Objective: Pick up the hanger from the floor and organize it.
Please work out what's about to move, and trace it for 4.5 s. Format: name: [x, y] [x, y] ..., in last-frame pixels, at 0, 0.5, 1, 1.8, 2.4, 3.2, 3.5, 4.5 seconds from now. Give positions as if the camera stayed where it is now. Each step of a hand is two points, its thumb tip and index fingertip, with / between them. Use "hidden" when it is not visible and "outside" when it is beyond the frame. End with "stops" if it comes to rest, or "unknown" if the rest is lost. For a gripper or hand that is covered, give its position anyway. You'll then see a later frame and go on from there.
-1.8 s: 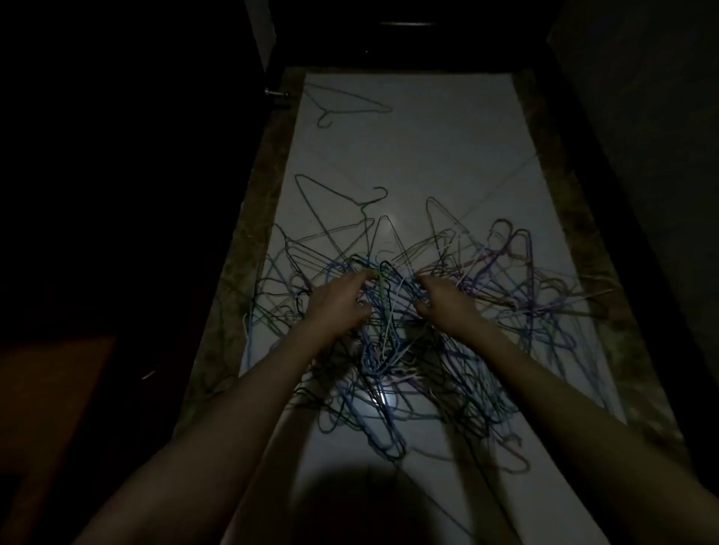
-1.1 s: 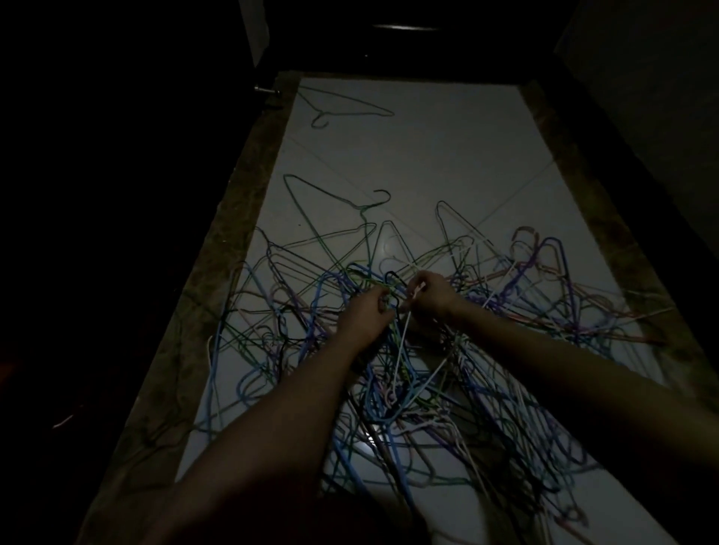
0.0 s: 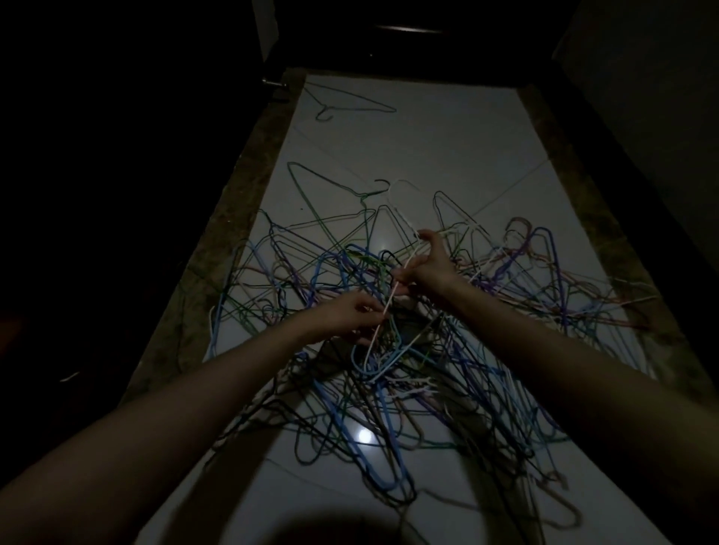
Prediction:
white hanger: [438, 281] [454, 281] [446, 283] [401, 311] [306, 266] [316, 318] [344, 344] [348, 352]
light blue hanger: hidden hidden hidden hidden [424, 347] [433, 346] [411, 337] [402, 325]
left hand: [381, 316]/[386, 319] [359, 346]/[361, 337] [375, 345]/[364, 323] [362, 325]/[379, 328] [317, 217]/[329, 209] [337, 264]/[349, 255] [376, 295]/[381, 287] [389, 318]/[383, 314]
right hand: [396, 279]/[414, 236] [405, 281]/[431, 242] [397, 284]/[426, 246] [377, 287]/[404, 244] [392, 318]/[383, 294] [397, 288]/[397, 286] [398, 289]/[396, 277] [412, 275]/[412, 265]

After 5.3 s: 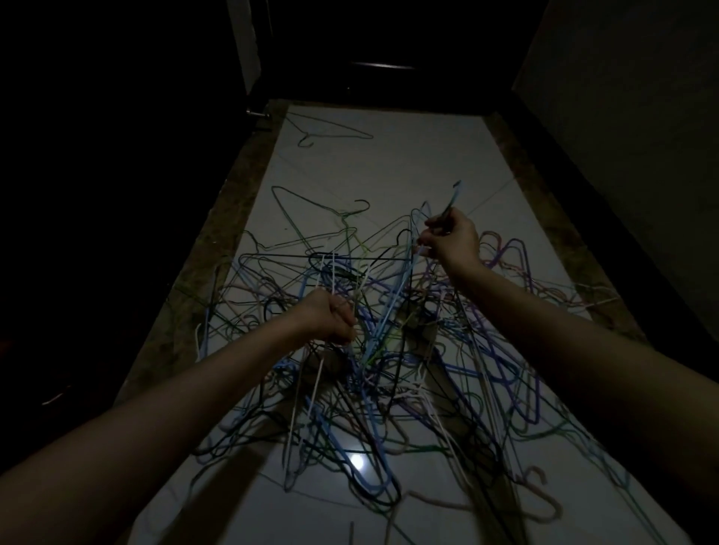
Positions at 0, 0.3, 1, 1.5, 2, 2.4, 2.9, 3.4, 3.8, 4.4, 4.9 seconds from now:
white hanger: [321, 348] [315, 339] [318, 340] [333, 365] [327, 368] [344, 340] [301, 337] [279, 287] [333, 294] [285, 289] [285, 279]
light blue hanger: [404, 281] [405, 280] [401, 294] [395, 297] [400, 298] [370, 293] [410, 240] [373, 275] [347, 305] [296, 294] [290, 287]
left hand: [352, 336]/[351, 328] [337, 339]/[342, 334] [351, 317]/[351, 317] [367, 332]/[353, 334] [354, 343]/[351, 339] [360, 295]/[354, 294] [330, 300]/[321, 304] [305, 231]/[313, 231] [337, 242]/[338, 221] [299, 240]/[303, 229] [297, 231]/[302, 221]
right hand: [434, 233]/[429, 227] [437, 230]/[438, 218] [432, 240]/[425, 230] [428, 251]/[424, 239] [430, 250]/[431, 239] [398, 238]/[408, 229] [456, 189]/[455, 175] [383, 211]/[388, 201] [337, 233]/[331, 218] [356, 270]/[358, 262] [343, 270]/[351, 279]

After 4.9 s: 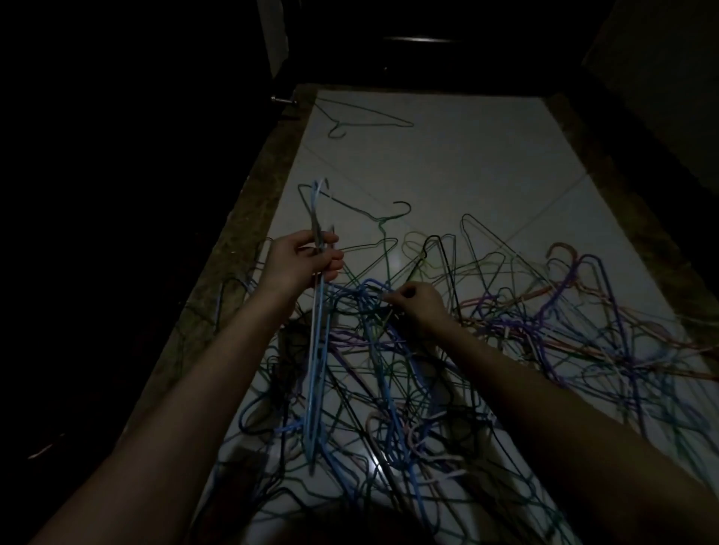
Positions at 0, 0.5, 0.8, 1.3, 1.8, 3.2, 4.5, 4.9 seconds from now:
white hanger: [313, 315] [332, 300] [333, 307] [348, 305] [396, 317] hidden hidden hidden
light blue hanger: [320, 326] [336, 317] [338, 314] [354, 320] [407, 341] [282, 338] [288, 316] [279, 313]
yellow-green hanger: [402, 283] [438, 273] [449, 276] [502, 272] [453, 299] [293, 314] [311, 299] [295, 296]
black hanger: [440, 326] [440, 326] [440, 326] [440, 326] hidden [424, 323] [490, 246] [465, 204]
left hand: [329, 254]/[336, 241] [347, 246]/[351, 234] [346, 237]/[350, 225] [369, 224]/[375, 210] [419, 237]/[411, 210] [306, 233]/[305, 225] [326, 192]/[327, 181] [301, 196]/[303, 184]
right hand: [383, 294]/[392, 305] [431, 284]/[426, 270] [440, 285]/[439, 274] [481, 278]/[490, 271] [452, 313]/[446, 289] [385, 309]/[385, 300] [490, 217]/[483, 195] [469, 170]/[470, 155]

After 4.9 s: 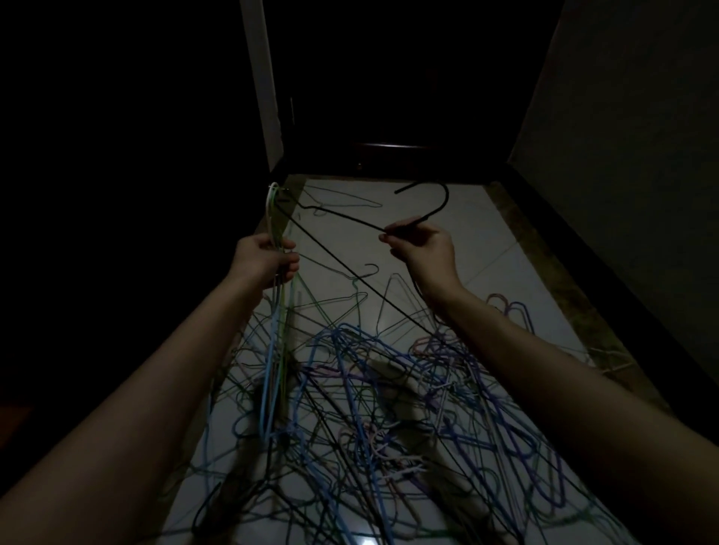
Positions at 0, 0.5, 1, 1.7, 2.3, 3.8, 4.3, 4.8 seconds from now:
light blue hanger: [273, 331] [243, 352] [315, 367] [299, 369] [277, 368] [297, 368] [320, 372] [253, 380]
yellow-green hanger: [284, 320] [256, 341] [331, 351] [307, 355] [293, 354] [312, 350] [337, 366] [265, 368]
black hanger: [388, 258] [410, 269] [349, 324] [314, 342] [304, 342] [321, 332] [343, 349] [277, 357]
dark green wire hanger: hidden hidden [404, 325] [404, 325] [390, 332] [401, 287] [353, 322] [278, 335]
left hand: [290, 256]/[291, 248] [267, 275]/[270, 269] [357, 287]/[355, 273] [319, 299]/[318, 289] [310, 298]/[312, 289] [355, 288]/[354, 275] [354, 301]/[355, 274] [285, 299]/[281, 287]
right hand: [389, 239]/[387, 232] [425, 240]/[407, 239] [355, 280]/[347, 272] [375, 346]/[379, 329] [380, 352]/[378, 348] [390, 270]/[378, 271] [352, 277]/[359, 270] [326, 361]/[327, 352]

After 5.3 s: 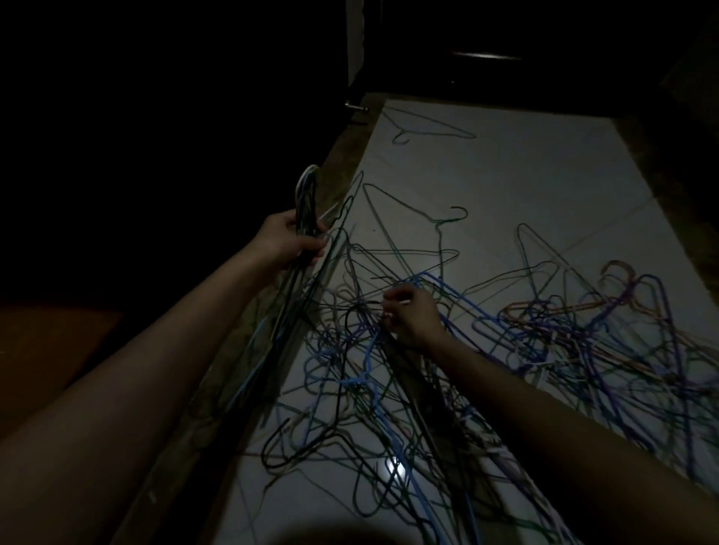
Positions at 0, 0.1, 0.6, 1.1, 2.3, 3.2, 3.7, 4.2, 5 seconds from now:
light blue hanger: [275, 315] hidden hidden hidden hidden hidden hidden [374, 351] [473, 358]
black hanger: [301, 292] [289, 291] [238, 291] [216, 288] [264, 307] [271, 308] [298, 290] [408, 316] [508, 340]
dark green wire hanger: [315, 275] [302, 274] [252, 270] [233, 266] [279, 286] [289, 283] [319, 260] [425, 295] hidden
thin dark hanger: [388, 354] [387, 350] [370, 344] [368, 333] [383, 357] hidden hidden hidden hidden
blue plastic hanger: [393, 449] [393, 449] [393, 449] [393, 449] [398, 463] [458, 391] [565, 297] [456, 332] [533, 356]
left hand: [322, 247]/[321, 231] [314, 239]/[315, 223] [268, 223]/[268, 208] [255, 227]/[252, 212] [294, 243]/[298, 229] [306, 244]/[314, 222] [332, 223]/[340, 207] [458, 251]/[465, 226] [546, 288]/[554, 266]
right hand: [384, 304]/[385, 301] [380, 293]/[382, 292] [359, 268]/[357, 256] [377, 228]/[372, 213] [355, 390]/[352, 364] [412, 327]/[395, 323] [490, 252]/[485, 250] [479, 248]/[471, 238] [580, 293]/[582, 282]

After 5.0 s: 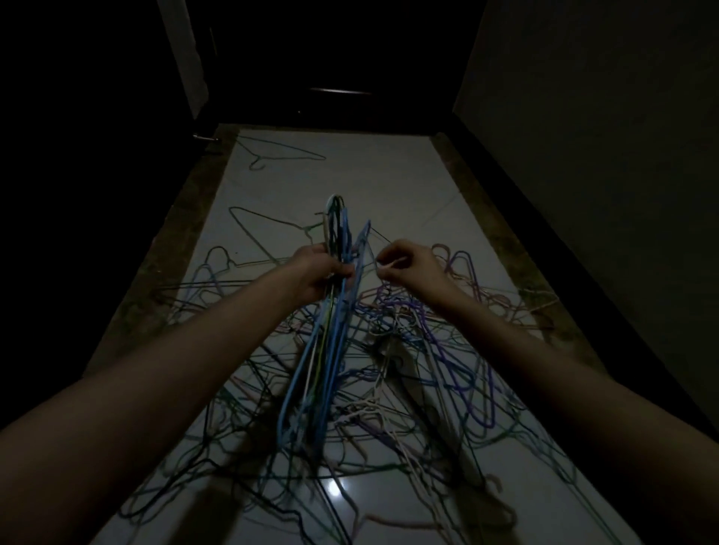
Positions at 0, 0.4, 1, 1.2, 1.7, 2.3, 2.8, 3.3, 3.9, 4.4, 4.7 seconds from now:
light blue hanger: [309, 343] [342, 339] [320, 348] [314, 344] [289, 333] [279, 328] [312, 338] [309, 346] [313, 350] [307, 353] [306, 353]
yellow-green hanger: [325, 337] [350, 334] [331, 338] [327, 334] [297, 317] [292, 311] [325, 332] [317, 336] [322, 341] [317, 343] [315, 343]
black hanger: [334, 320] [353, 324] [337, 324] [332, 319] [302, 306] [298, 299] hidden hidden hidden hidden hidden
blue plastic hanger: [342, 326] [360, 327] [347, 322] [344, 317] [310, 306] [304, 299] [336, 321] [326, 324] [336, 329] [330, 331] [329, 332]
purple plastic hanger: [463, 331] [463, 331] [462, 336] [467, 336] [428, 265] [379, 311] [341, 338] [329, 339] [334, 344] [327, 346] [326, 346]
left hand: [351, 272]/[356, 255] [360, 279]/[364, 262] [357, 281]/[365, 269] [353, 279]/[362, 266] [321, 253]/[330, 241] [325, 263]/[330, 243] [355, 274]/[354, 251] [344, 277]/[345, 261] [354, 283]/[358, 271] [347, 288]/[353, 274] [347, 286]/[353, 271]
right hand: [378, 271]/[378, 263] [426, 320]/[427, 306] [427, 309]/[422, 316] [418, 308]/[420, 311] [441, 244]/[437, 239] [399, 251]/[386, 246] [354, 259]/[368, 245] [402, 333]/[406, 315] [414, 354]/[418, 333] [410, 333]/[417, 332] [419, 303]/[423, 305]

